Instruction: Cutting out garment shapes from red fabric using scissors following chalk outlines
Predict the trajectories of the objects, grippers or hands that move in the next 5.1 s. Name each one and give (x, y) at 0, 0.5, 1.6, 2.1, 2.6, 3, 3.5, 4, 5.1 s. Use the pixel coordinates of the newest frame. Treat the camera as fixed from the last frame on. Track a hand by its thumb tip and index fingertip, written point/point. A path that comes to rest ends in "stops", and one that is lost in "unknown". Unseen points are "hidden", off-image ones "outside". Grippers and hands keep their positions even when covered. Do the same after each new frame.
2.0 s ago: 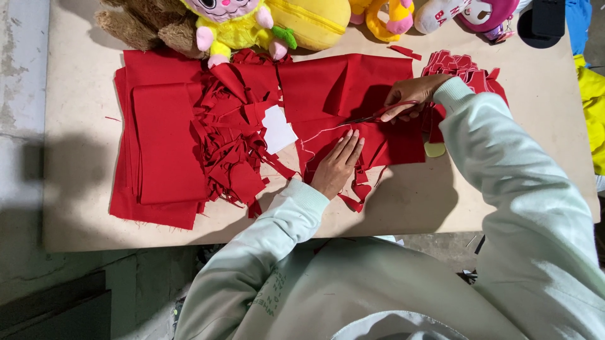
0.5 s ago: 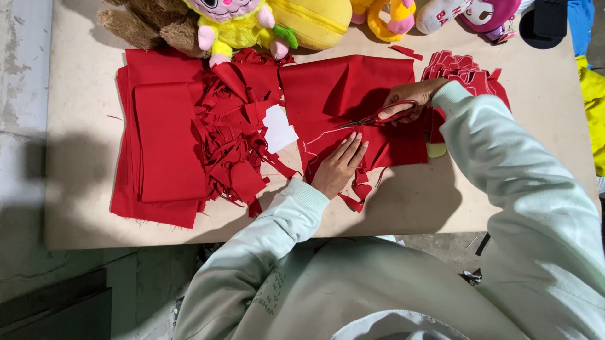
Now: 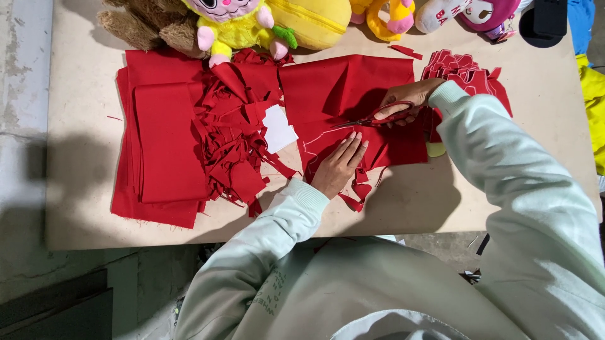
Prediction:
red-handled scissors: (370, 121) (370, 121) (364, 121) (359, 122) (359, 122) (357, 122) (354, 123) (351, 123) (347, 124)
right hand: (372, 121)/(388, 129) (374, 122)/(389, 127) (369, 124)/(384, 126) (363, 126)/(377, 130) (364, 124)/(379, 126) (362, 127)/(376, 130) (358, 126)/(373, 129) (357, 129)/(372, 129) (353, 131)/(369, 129)

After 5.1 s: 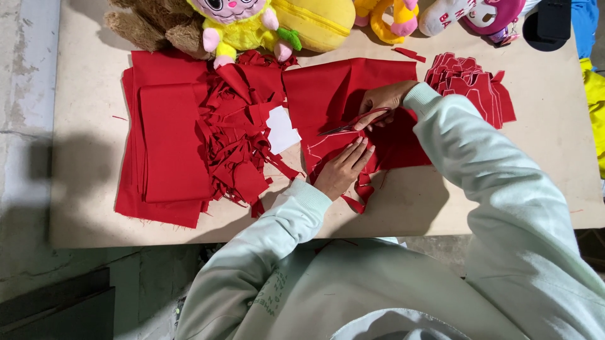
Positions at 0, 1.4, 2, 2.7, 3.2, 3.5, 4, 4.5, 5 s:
red-handled scissors: (350, 126) (342, 127) (341, 126) (338, 128) stops
left hand: (355, 164)/(372, 151) (355, 164)/(373, 151) (356, 165)/(374, 152) (356, 165)/(374, 152) (356, 165)/(375, 154) (356, 164)/(375, 154) (357, 166)/(378, 156) (361, 168)/(378, 158) (363, 170)/(378, 162)
right hand: (356, 133)/(372, 131) (345, 132)/(361, 133) (347, 133)/(363, 133) (343, 134)/(360, 133) (338, 139)/(356, 136) stops

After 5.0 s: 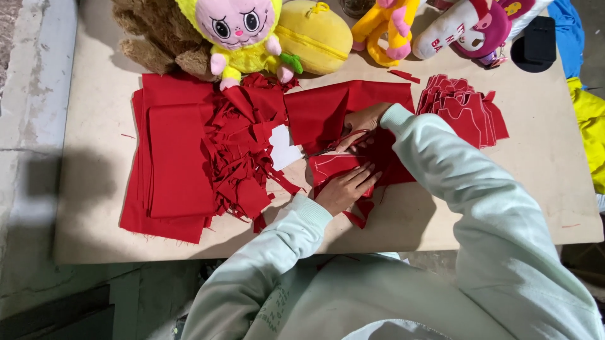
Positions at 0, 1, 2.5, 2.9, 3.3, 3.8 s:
red-handled scissors: (336, 144) (348, 143) (394, 125) (388, 129) (365, 138) (365, 149)
red fabric piece with chalk outline: (340, 173) (339, 177) (336, 136) (335, 144) (317, 146) (318, 145)
left hand: (362, 185)/(377, 177) (341, 172)/(327, 164) (327, 165)/(323, 147) (324, 146)/(316, 126) (325, 148)/(314, 121) (322, 146)/(321, 131)
right hand: (337, 156)/(358, 150) (355, 154)/(366, 153) (354, 126)/(373, 128) (350, 128)/(368, 129) (333, 145)/(350, 141) (338, 151)/(352, 148)

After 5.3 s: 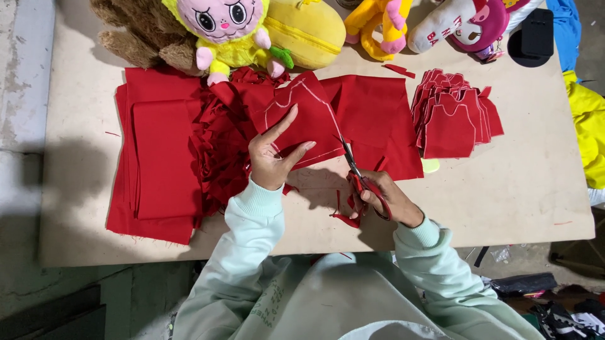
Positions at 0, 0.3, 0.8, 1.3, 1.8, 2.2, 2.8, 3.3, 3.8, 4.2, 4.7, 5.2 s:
red fabric piece with chalk outline: (302, 124) (300, 123) (302, 123) (300, 122) (303, 122) (305, 123) (307, 123) (311, 124) (309, 122) (317, 128) stops
left hand: (313, 141)/(296, 109) (311, 141)/(295, 108) (314, 143)/(298, 109) (313, 142)/(295, 110) (316, 143)/(299, 111) (317, 145)/(301, 113) (319, 145)/(304, 113) (321, 148)/(307, 114) (320, 146)/(305, 111) (329, 153)/(316, 117) stops
right hand: (358, 195)/(357, 204) (360, 192)/(357, 200) (359, 193)/(361, 202) (358, 193)/(359, 201) (359, 193)/(359, 203) (358, 190)/(363, 203) (356, 190)/(360, 205) (359, 188)/(362, 201) (357, 184)/(364, 198) stops

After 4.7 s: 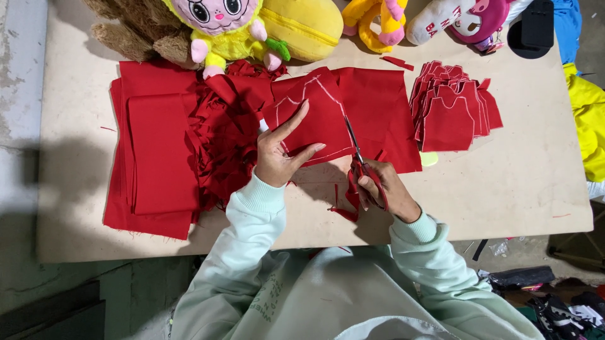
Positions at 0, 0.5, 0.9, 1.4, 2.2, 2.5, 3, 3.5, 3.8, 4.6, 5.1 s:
red fabric piece with chalk outline: (311, 119) (312, 118) (316, 123) (316, 122) (318, 123) (320, 125) stops
left hand: (322, 144)/(308, 107) (324, 144)/(309, 106) (328, 149)/(315, 110) (327, 147)/(313, 106) (328, 149)/(315, 107) (330, 151)/(318, 112) stops

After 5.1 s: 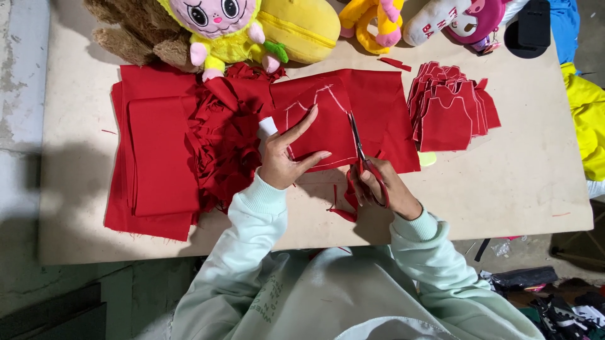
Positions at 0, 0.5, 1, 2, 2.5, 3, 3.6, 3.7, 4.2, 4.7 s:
red fabric piece with chalk outline: (320, 126) (321, 127) (320, 126) (309, 127) (311, 128) (312, 130) stops
left hand: (330, 153)/(318, 110) (332, 155)/(321, 115) (330, 154)/(321, 113) (318, 140)/(311, 110) (319, 142)/(312, 111) (319, 144)/(315, 113) stops
right hand: (360, 167)/(355, 188) (359, 166)/(359, 188) (357, 166)/(361, 187) (351, 169)/(361, 188) (359, 167)/(357, 184) (359, 166)/(361, 184) (364, 169)/(369, 186) (365, 170)/(371, 185) stops

